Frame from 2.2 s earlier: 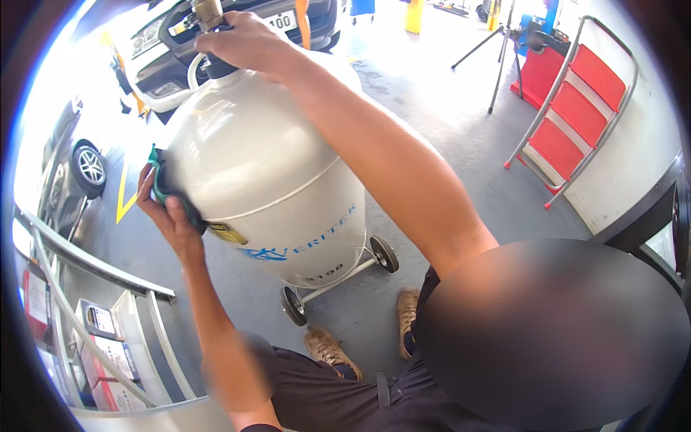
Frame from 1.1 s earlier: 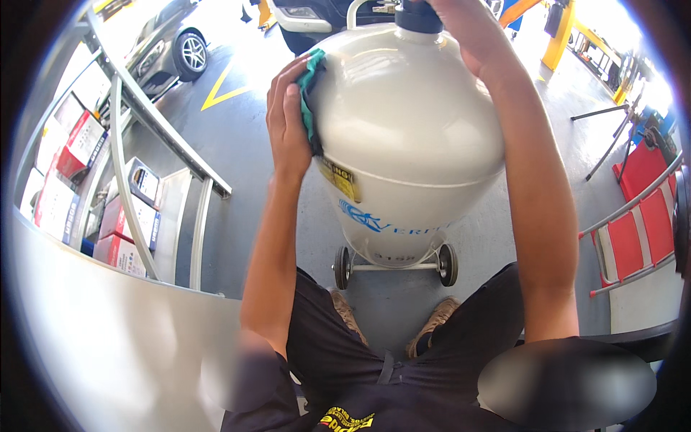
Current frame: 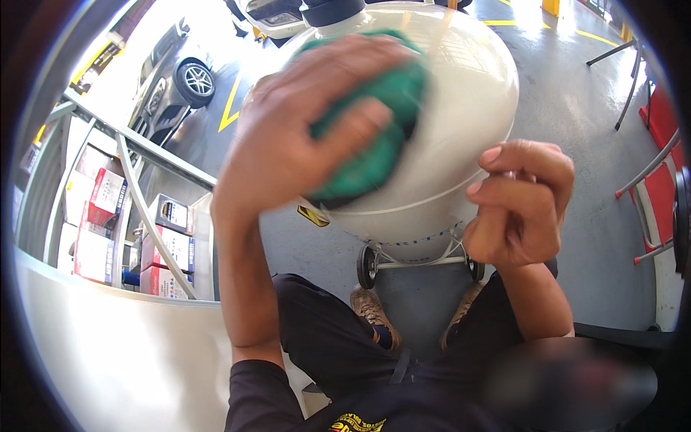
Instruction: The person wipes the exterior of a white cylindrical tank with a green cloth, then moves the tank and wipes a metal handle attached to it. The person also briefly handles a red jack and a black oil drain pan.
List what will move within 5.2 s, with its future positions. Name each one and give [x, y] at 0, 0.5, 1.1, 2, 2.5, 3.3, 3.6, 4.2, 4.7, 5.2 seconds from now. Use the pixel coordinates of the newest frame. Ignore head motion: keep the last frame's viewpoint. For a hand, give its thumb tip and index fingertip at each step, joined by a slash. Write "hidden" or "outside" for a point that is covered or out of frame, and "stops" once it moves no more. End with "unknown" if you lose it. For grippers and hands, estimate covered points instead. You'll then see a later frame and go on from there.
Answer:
green cleaning cloth: [367, 124] [284, 117] [416, 115] [357, 113] [367, 100] [419, 62] [390, 73] [437, 40] stops
left hand: [375, 110]/[392, 53] [284, 102]/[292, 64] [364, 136]/[325, 63] [281, 114]/[297, 71] [287, 123]/[299, 78] [292, 118]/[300, 75] [287, 120]/[296, 77] [290, 120]/[300, 75] [294, 118]/[303, 74] [297, 118]/[305, 75]
right hand: [488, 179]/[476, 187] [498, 208]/[498, 223] [375, 265]/[368, 233] [318, 148]/[325, 102] [353, 123]/[351, 68] [388, 27]/[392, 20] [363, 35]/[369, 25] [390, 11]/[395, 7] [392, 9]/[399, 7] [386, 9]/[394, 16]

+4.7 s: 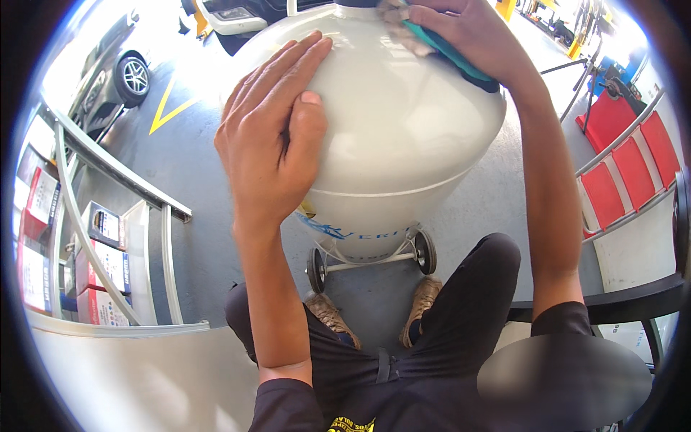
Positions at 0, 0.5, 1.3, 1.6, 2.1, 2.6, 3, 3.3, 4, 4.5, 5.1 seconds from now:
green cleaning cloth: [441, 48] [437, 48] [439, 48] [398, 65] [417, 62] [413, 49] [437, 45] [434, 30] [424, 41] [408, 45] [387, 41]
left hand: [311, 94]/[325, 49] [310, 95]/[325, 51] [308, 95]/[322, 52] [303, 98]/[317, 51] [304, 96]/[320, 48] [302, 96]/[320, 51] [309, 96]/[326, 53] [310, 97]/[327, 51] [307, 92]/[323, 51] [306, 93]/[324, 49] [419, 82]/[396, 36]
right hand: [411, 12]/[408, 11] [407, 10]/[401, 17] [412, 20]/[408, 10] [370, 54]/[356, 31] [391, 35]/[379, 23] [384, 19]/[391, 14] [403, 15]/[409, 14] [406, 5]/[410, 8] outside/[433, 4] [404, 49]/[396, 26] [440, 12]/[409, 3]

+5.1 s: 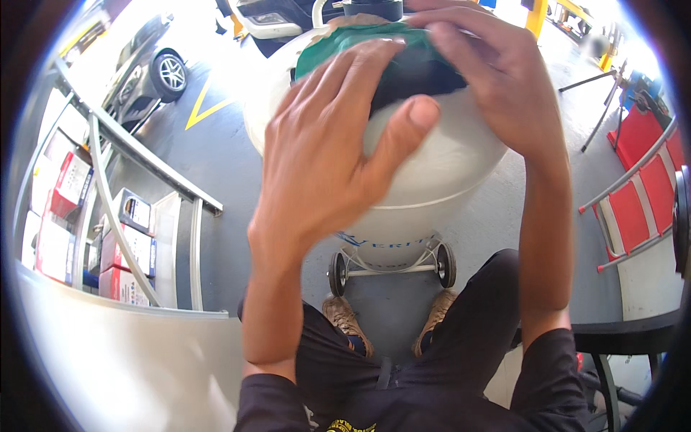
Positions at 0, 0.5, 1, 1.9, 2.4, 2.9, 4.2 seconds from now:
green cleaning cloth: [389, 59] [365, 56] [405, 92] [338, 58] [340, 60] [388, 61] [394, 45]
left hand: [414, 100]/[400, 53] [361, 61]/[367, 31] [420, 88]/[425, 63] [345, 49]/[341, 36] [340, 47]/[350, 37] [394, 56]/[390, 33] [445, 36]/[429, 30]
right hand: [438, 27]/[413, 19] [460, 55]/[454, 60] [460, 48]/[470, 65] [460, 55]/[470, 68] [465, 55]/[471, 67] [460, 57]/[470, 68] [458, 55]/[461, 61]

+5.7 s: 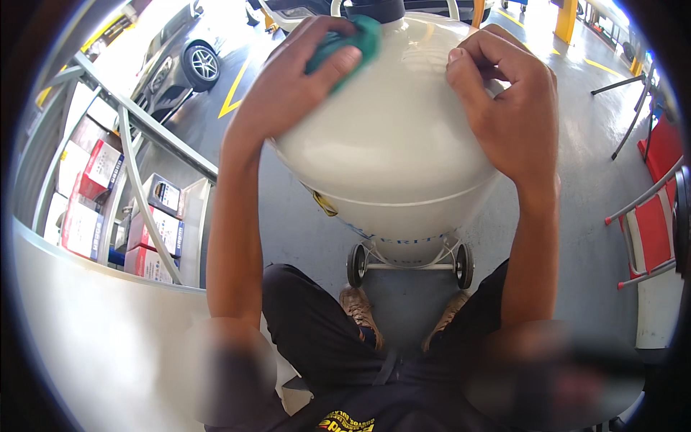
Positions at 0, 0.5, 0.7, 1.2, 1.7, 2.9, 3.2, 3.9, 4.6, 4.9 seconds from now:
green cleaning cloth: [348, 49] [444, 116] [379, 63] [345, 35] [359, 71] [468, 52] [441, 20] [466, 55] [356, 12] [391, 9]
left hand: [347, 57]/[340, 36] [459, 142]/[474, 97] [404, 82]/[405, 45] [338, 27]/[323, 18] [354, 65]/[366, 35] [348, 46]/[345, 27] [351, 48]/[341, 25] [331, 54]/[331, 33] [299, 16]/[310, 2] [315, 29]/[315, 4]
right hand: [454, 50]/[466, 62] [486, 36]/[476, 57] [465, 43]/[456, 53] [496, 43]/[475, 38] [456, 67]/[449, 52] [460, 33]/[438, 13] [423, 4]/[420, 5] [460, 46]/[442, 28] [364, 24]/[366, 19] [400, 27]/[404, 12]

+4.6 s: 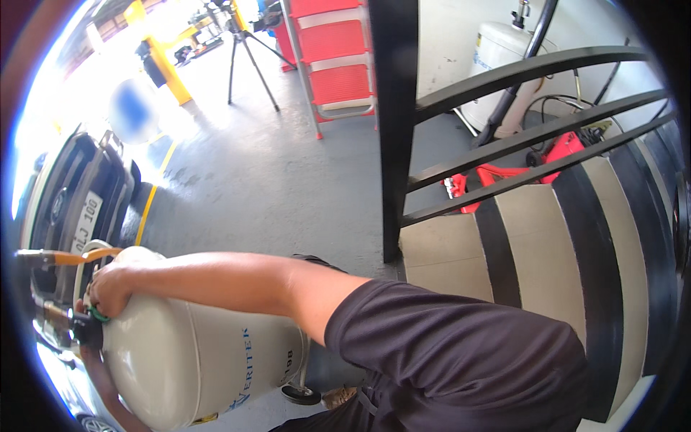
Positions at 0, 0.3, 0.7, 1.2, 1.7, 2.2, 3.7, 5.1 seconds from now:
green cleaning cloth: [97, 311] [100, 294] [105, 320] [115, 355] [124, 353] [128, 328] [149, 330] [169, 353]
left hand: [90, 345]/[83, 328] [102, 340]/[84, 325] [103, 362]/[92, 349] [119, 360]/[107, 339] [153, 361]/[142, 325] [157, 371]/[121, 336] [130, 367]/[111, 348] [134, 371]/[115, 347]
right hand: [106, 313]/[104, 305] [112, 298]/[104, 284] [111, 301]/[109, 296] [95, 268]/[91, 269] [85, 264]/[79, 271] [149, 409]/[109, 384] [157, 351]/[129, 333] [172, 375]/[136, 355]

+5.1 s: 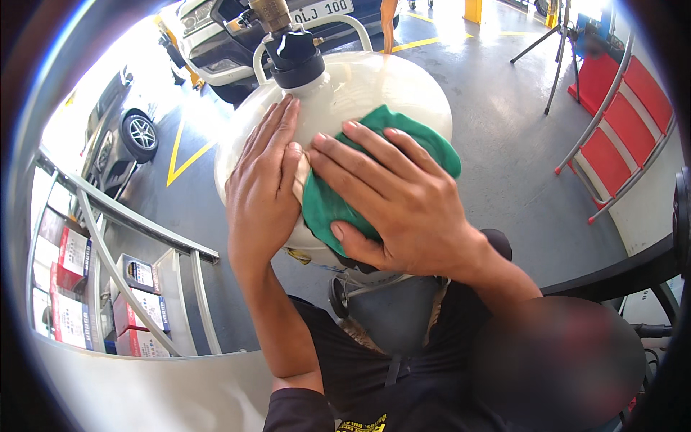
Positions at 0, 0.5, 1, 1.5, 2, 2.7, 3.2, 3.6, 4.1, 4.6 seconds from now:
green cleaning cloth: [373, 184] [369, 129] [356, 74] [369, 63] [388, 69] [414, 123] [394, 103] [320, 127] [283, 159] [286, 155]
left hand: [290, 147]/[293, 106] [290, 140]/[295, 102] [296, 140]/[295, 103] [297, 140]/[296, 102] [292, 139]/[299, 101] [287, 139]/[290, 101] [284, 139]/[286, 103] [180, 158]/[197, 114] [267, 163]/[265, 116] [292, 166]/[285, 117]
right hand: [341, 201]/[325, 142] [359, 125]/[347, 81] [358, 80]/[345, 60] [376, 78]/[362, 59] [391, 75]/[378, 54] [418, 116]/[416, 82] [404, 97]/[395, 71] [293, 146]/[288, 110] [363, 158]/[331, 150] [426, 107]/[407, 102]

